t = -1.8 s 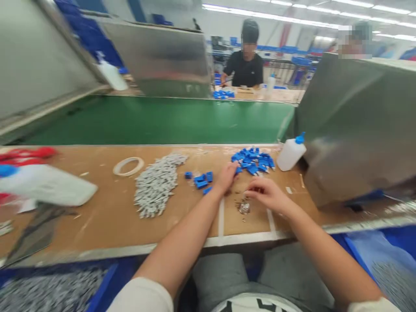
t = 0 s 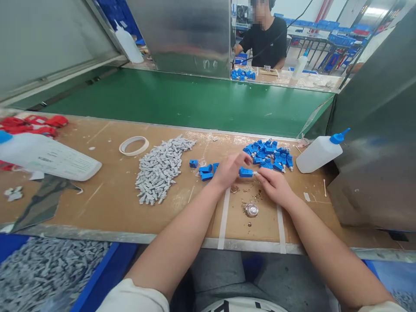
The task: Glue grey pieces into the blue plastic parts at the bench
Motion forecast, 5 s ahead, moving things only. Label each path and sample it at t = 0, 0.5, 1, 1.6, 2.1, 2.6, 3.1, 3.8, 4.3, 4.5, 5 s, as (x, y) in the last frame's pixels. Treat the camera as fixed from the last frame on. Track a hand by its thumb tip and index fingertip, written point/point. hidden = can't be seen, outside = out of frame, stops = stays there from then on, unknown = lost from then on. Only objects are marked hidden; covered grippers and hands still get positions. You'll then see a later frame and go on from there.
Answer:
blue plastic part: (246, 172) (237, 186) (240, 183) hidden hidden hidden hidden hidden hidden hidden hidden
small grey piece: (255, 174) (245, 186) (248, 183) hidden hidden hidden hidden hidden hidden hidden hidden
bunch of blue plastic parts: (208, 172) (208, 172) (208, 172) (218, 170) (220, 167) (223, 165) (227, 161) (237, 163) (234, 165) (234, 164) (244, 169)
small grey piece: hidden hidden hidden hidden hidden hidden (264, 165) (251, 205) (249, 209) (248, 210) (278, 166)
left hand: (242, 149)/(249, 165) (224, 149)/(236, 164) (224, 148)/(233, 162) (230, 174)/(218, 165) unknown
right hand: (255, 175)/(262, 185) (246, 186)/(251, 193) (249, 182)/(255, 190) (260, 176)/(273, 188) (175, 191)/(179, 192) (152, 195)/(157, 195) (267, 162)/(262, 165) (257, 206)/(252, 209) (256, 211)/(250, 213) (256, 213)/(249, 215) (280, 164)/(276, 164)

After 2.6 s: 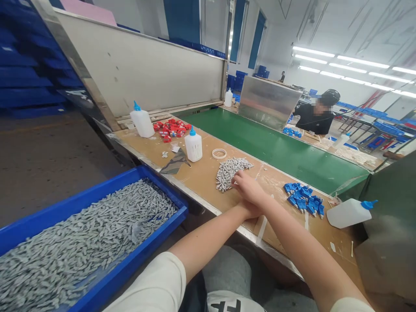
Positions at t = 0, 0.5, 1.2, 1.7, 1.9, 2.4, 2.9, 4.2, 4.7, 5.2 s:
bunch of blue plastic parts: (275, 186) (281, 184) (284, 189) (284, 189) (283, 188) (288, 195) (288, 202) (278, 189) (277, 188) (277, 182)
blue plastic part: hidden hidden hidden hidden hidden (289, 193) (293, 202) (279, 206) (278, 205) hidden
small grey piece: hidden (303, 198) (289, 220) (287, 222) (286, 223) (315, 202) (311, 201) (283, 209) (283, 210) hidden
left hand: (270, 203)/(264, 200) (288, 176)/(288, 175) (294, 186)/(293, 183) (294, 181)/(292, 188) (294, 182)/(293, 183) (299, 199)/(295, 195) (301, 196)/(290, 210) (280, 178)/(281, 185) (276, 176)/(279, 183) (278, 170)/(276, 176)
right hand: (234, 185)/(235, 186) (307, 197)/(300, 199) (293, 223)/(289, 224) (292, 226)/(287, 225) (291, 228)/(287, 227) (317, 201)/(313, 201) (315, 199)/(308, 201) (283, 209)/(285, 219) (283, 209)/(282, 217) (343, 211)/(371, 218)

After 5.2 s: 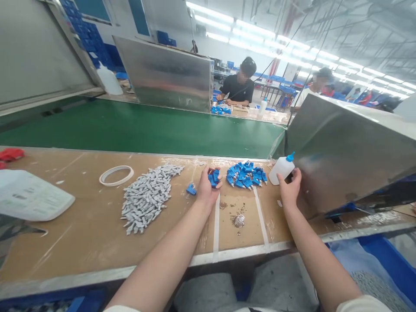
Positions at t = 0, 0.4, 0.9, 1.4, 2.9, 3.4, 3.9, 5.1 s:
white glue bottle with blue nozzle: (282, 170) (280, 181) (274, 220) (274, 219) (283, 170) stops
bunch of blue plastic parts: (214, 178) (215, 178) (214, 178) (214, 178) (232, 180) (231, 179) hidden hidden
small grey piece: hidden hidden hidden hidden hidden hidden (210, 178) (248, 205)
left hand: (210, 164)/(211, 170) (222, 174)/(218, 166) (215, 167)/(213, 167) (219, 166)/(217, 165) (240, 181)/(239, 175) (239, 180)/(237, 175) (230, 171)/(229, 182) (239, 179)/(232, 192)
right hand: (278, 172)/(295, 166) (272, 187)/(282, 172) (281, 229)/(272, 213) (281, 227)/(271, 211) (271, 192)/(276, 184) (167, 210)/(171, 208) (209, 181)/(217, 187) (248, 205)/(256, 209)

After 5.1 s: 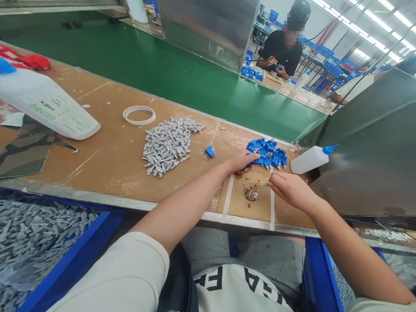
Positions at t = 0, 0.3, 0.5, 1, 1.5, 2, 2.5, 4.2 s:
blue plastic part: hidden hidden hidden (256, 160) (257, 164) (245, 169) (244, 172) hidden
small grey piece: (266, 184) (273, 166) (270, 165) (264, 161) (263, 166) (251, 171) (248, 175) hidden
left hand: (263, 155)/(251, 166) (262, 158)/(251, 169) (263, 158)/(251, 169) (262, 156)/(250, 167) (263, 159)/(248, 170) (239, 131)/(243, 152) (245, 139)/(244, 157) unknown
right hand: (268, 184)/(273, 189) (277, 165)/(277, 174) (274, 165)/(272, 172) (266, 162)/(262, 167) (263, 168)/(263, 173) (253, 172)/(253, 178) (249, 176)/(252, 181) (228, 164)/(225, 162)

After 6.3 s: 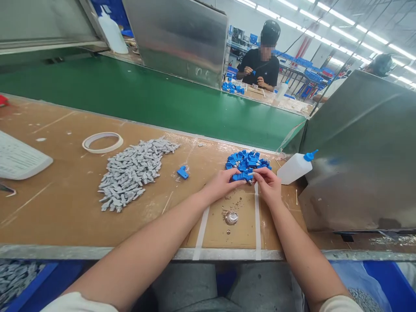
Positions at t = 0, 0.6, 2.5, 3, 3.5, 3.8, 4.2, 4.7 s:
small grey piece: hidden hidden hidden hidden hidden (235, 205) (234, 217) (247, 192)
left hand: (245, 182)/(242, 180) (242, 190)/(237, 187) (223, 155)/(232, 167) (238, 170)/(235, 169) (214, 149)/(229, 164) (232, 158)/(238, 166) (241, 171)/(242, 172) (241, 172)/(234, 181)
right hand: (255, 174)/(254, 173) (246, 184)/(245, 186) (174, 173)/(178, 174) (161, 178)/(167, 177) (202, 174)/(205, 176) (238, 205)/(236, 205) (243, 218)/(235, 223) (252, 195)/(249, 195)

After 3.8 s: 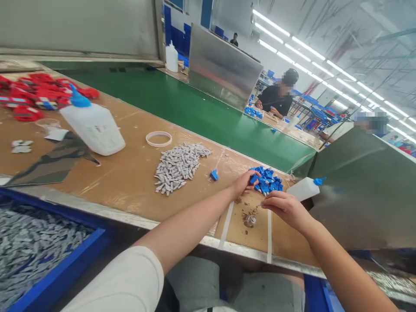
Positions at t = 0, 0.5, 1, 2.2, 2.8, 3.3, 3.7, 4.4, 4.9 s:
blue plastic part: (254, 179) hidden hidden (246, 196) (247, 196) (245, 196) (268, 199) hidden hidden
small grey piece: (261, 205) (256, 216) (269, 198) (251, 198) (249, 198) (250, 197) (273, 200) hidden hidden
left hand: (258, 170)/(260, 176) (265, 181)/(262, 182) (261, 182)/(253, 189) (245, 160)/(251, 176) (246, 168)/(244, 183) (241, 170)/(243, 181) (219, 180)/(219, 175) unknown
right hand: (264, 205)/(260, 206) (264, 218)/(255, 223) (272, 201)/(270, 200) (252, 198)/(255, 207) (249, 198)/(252, 207) (250, 197)/(250, 206) (274, 201)/(273, 208) (211, 157)/(207, 157) (214, 158)/(209, 154)

